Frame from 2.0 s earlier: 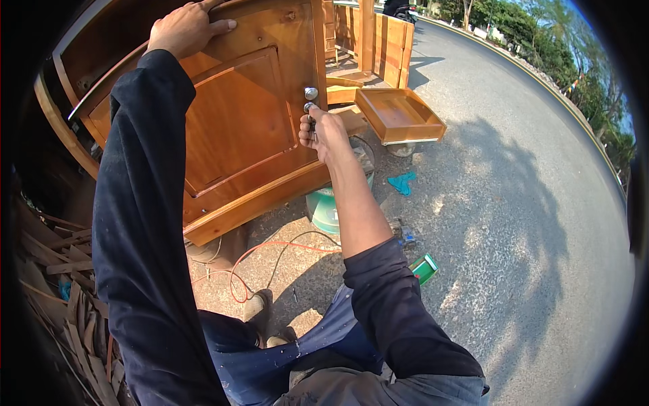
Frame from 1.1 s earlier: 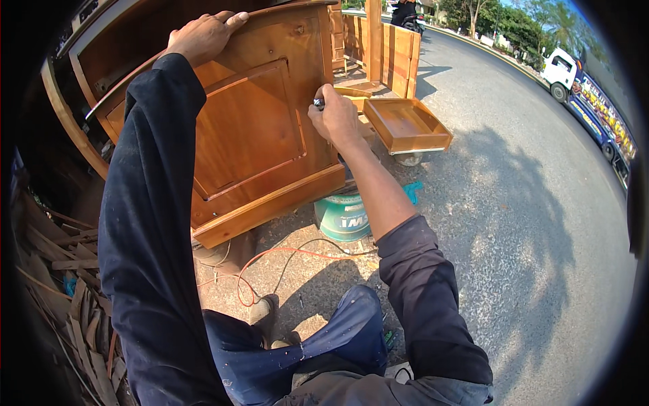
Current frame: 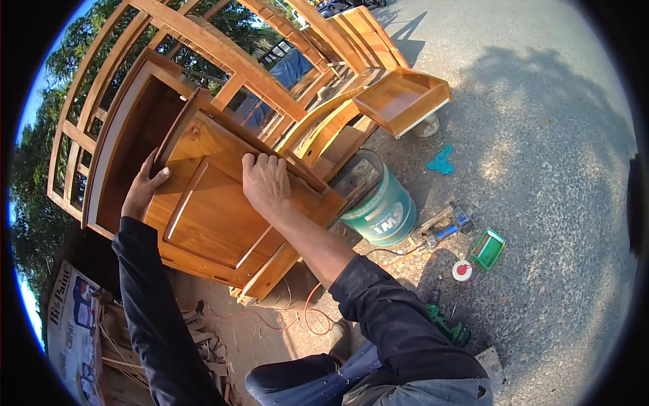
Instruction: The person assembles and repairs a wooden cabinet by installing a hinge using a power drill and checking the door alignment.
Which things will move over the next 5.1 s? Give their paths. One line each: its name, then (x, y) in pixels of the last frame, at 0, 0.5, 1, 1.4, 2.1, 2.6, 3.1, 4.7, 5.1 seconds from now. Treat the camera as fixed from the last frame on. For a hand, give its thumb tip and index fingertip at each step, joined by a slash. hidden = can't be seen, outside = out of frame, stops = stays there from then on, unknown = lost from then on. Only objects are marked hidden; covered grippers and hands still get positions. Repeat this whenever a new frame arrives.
wooden panelled cabinet door: (225, 203) (220, 204) (219, 204) (221, 203) (219, 203) (220, 203) (220, 203) (181, 344) (173, 321)
left hand: (168, 169)/(159, 149) (165, 167)/(156, 149) (162, 164)/(155, 149) (164, 163)/(156, 148) (166, 157)/(161, 145) (165, 158)/(157, 146) (164, 158)/(157, 146) outside unknown
right hand: (252, 169)/(255, 165) (247, 164)/(251, 161) (248, 166)/(252, 166) (250, 163)/(252, 164) (253, 168)/(255, 165) (253, 165)/(254, 163) (253, 166)/(254, 165) (444, 325)/(444, 313) (457, 361)/(460, 357)

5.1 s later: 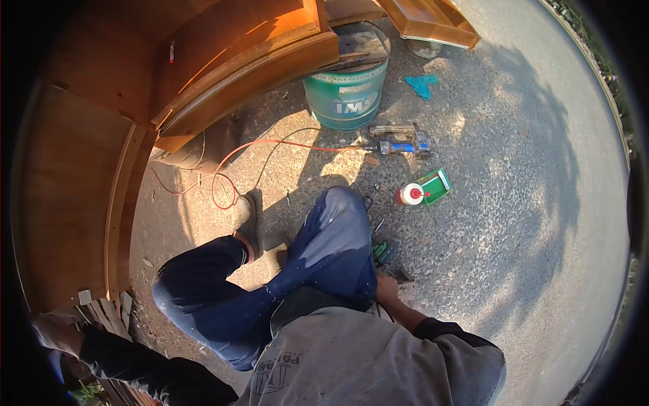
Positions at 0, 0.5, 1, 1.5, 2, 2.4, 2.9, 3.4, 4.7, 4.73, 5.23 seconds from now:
wooden panelled cabinet door: (73, 180) (85, 138) stops
green cordless drill: (379, 251) (379, 251) (373, 222) (372, 250) (329, 284) (317, 310) (325, 310) (339, 300) (312, 239) (312, 235) (331, 232)
metal screwdriver bit: hidden hidden hidden hidden hidden hidden hidden (383, 225) hidden hidden (396, 152)
right hand: (370, 282)/(372, 278) (373, 279)/(378, 279) (365, 239)/(374, 223) (360, 247)/(384, 232) (334, 273)/(374, 272) (324, 281)/(362, 286) (326, 295)/(351, 283) (315, 293)/(334, 286) (333, 239)/(348, 239) (334, 237)/(350, 236) (333, 223)/(366, 223)

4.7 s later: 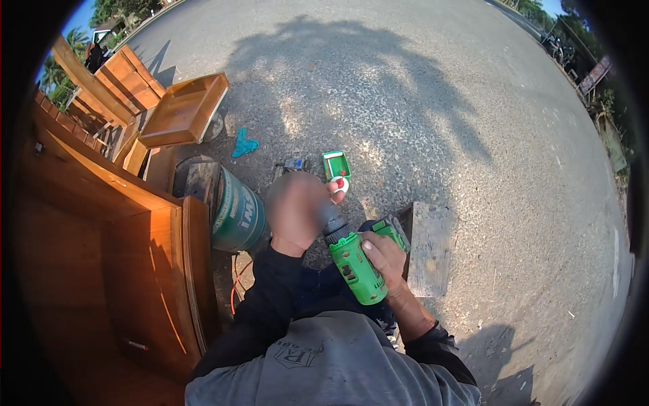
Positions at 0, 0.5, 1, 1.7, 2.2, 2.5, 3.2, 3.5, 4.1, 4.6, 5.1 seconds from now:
green cordless drill: (359, 263) (347, 253) (348, 256) (358, 248) (311, 228) (139, 225) (55, 285) (56, 291) (53, 284) (57, 280) (61, 290)
metal screwdriver bit: hidden (305, 189) (313, 196) (324, 167) (214, 131) (71, 85) hidden hidden hidden hidden hidden
left hand: (295, 175)/(310, 184) (299, 183)/(312, 194) (306, 191)/(316, 199) (349, 171)/(349, 178) (240, 133)/(256, 128) (205, 324)/(114, 212) (54, 312)/(54, 252) (46, 302)/(49, 256) (39, 296)/(41, 246) (43, 288)/(45, 239) unknown
right hand: (359, 258)/(363, 243) (347, 256)/(356, 228) (343, 261)/(351, 232) (360, 236)/(365, 218) (335, 179)/(309, 185) (155, 224)/(149, 140) (80, 217)/(43, 198) (60, 220)/(29, 208) (56, 215)/(31, 183) (59, 209)/(34, 177) (70, 151)/(48, 140)

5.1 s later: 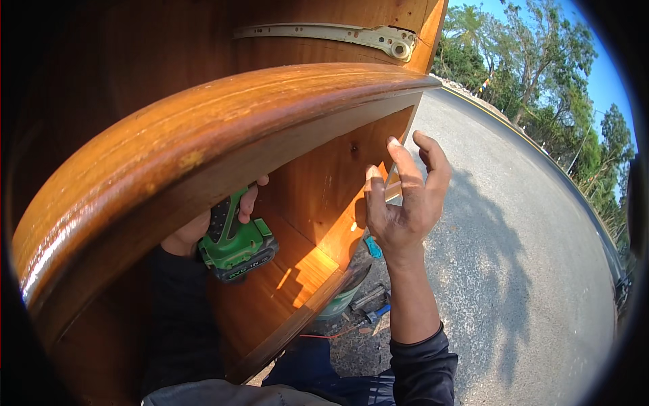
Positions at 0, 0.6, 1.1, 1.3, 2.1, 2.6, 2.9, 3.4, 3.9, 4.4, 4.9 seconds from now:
green cordless drill: (231, 228) (240, 226) (245, 222) (237, 234) (238, 243) (239, 251) (237, 254) hidden hidden hidden (234, 248)
left hand: (211, 171)/(257, 143) (214, 178)/(262, 144) (238, 191)/(263, 157) (226, 190)/(259, 152) (242, 190)/(265, 156) (250, 203)/(269, 160) (220, 188)/(265, 165) unknown
right hand: (378, 166)/(394, 139) (366, 142)/(389, 123) (366, 142)/(384, 126) (366, 143)/(381, 128) (365, 131)/(371, 105) (363, 129)/(371, 98) (362, 130)/(366, 96) (383, 144)/(389, 117) (356, 132)/(355, 116) (365, 150)/(364, 126) (320, 159)/(339, 118)

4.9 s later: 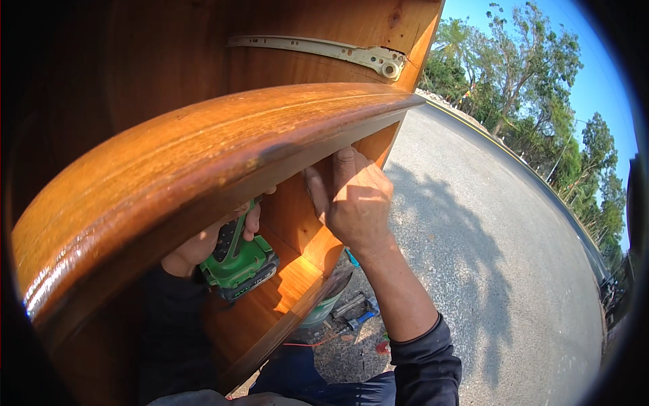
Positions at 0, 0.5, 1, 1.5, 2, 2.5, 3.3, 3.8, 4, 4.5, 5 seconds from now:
green cordless drill: (233, 252) (237, 239) (239, 234) (239, 233) (238, 232) (239, 218) (235, 217) (237, 217) (236, 213) (239, 201) (238, 202)
left hand: (238, 201)/(260, 162) (237, 198)/(257, 165) (250, 206)/(262, 165) (245, 202)/(257, 170) (245, 205)/(257, 171) (254, 215)/(260, 181) (249, 213)/(256, 181) (250, 215)/(255, 179) (254, 222)/(256, 185) (260, 228)/(255, 185) (272, 233)/(264, 189)
right hand: (313, 169)/(333, 131) (309, 165)/(331, 129) (309, 166)/(335, 132) (360, 172)/(412, 143) (355, 179)/(392, 148) (352, 179)/(391, 148) (349, 178)/(389, 147) (351, 179)/(393, 146) (354, 181)/(405, 149) (348, 170)/(380, 146) (347, 173)/(380, 146)

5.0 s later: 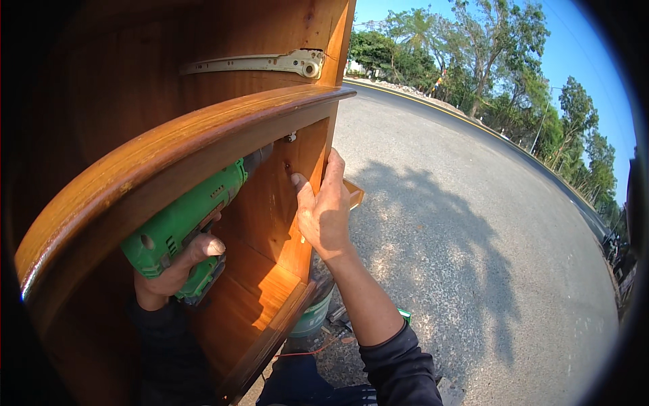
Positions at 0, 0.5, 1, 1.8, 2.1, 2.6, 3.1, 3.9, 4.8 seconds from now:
green cordless drill: (188, 221) (182, 231) (175, 268) (173, 271) (179, 261) (185, 249) (189, 244) (188, 228) (186, 221)
left hand: (220, 245)/(211, 206) (218, 246)/(195, 197) (171, 235)/(174, 225) (174, 229)/(173, 186) (187, 235)/(189, 192) (186, 221)/(193, 184) (187, 224)/(195, 181) (192, 228)/(198, 181) (207, 237)/(205, 202)
right hand: (299, 177)/(326, 146) (310, 177)/(338, 139) (299, 165)/(307, 166) (307, 158)/(314, 163) (308, 175)/(310, 164) (258, 192)/(276, 143) (268, 194)/(286, 195) (266, 191)/(285, 194) (253, 180)/(275, 135)

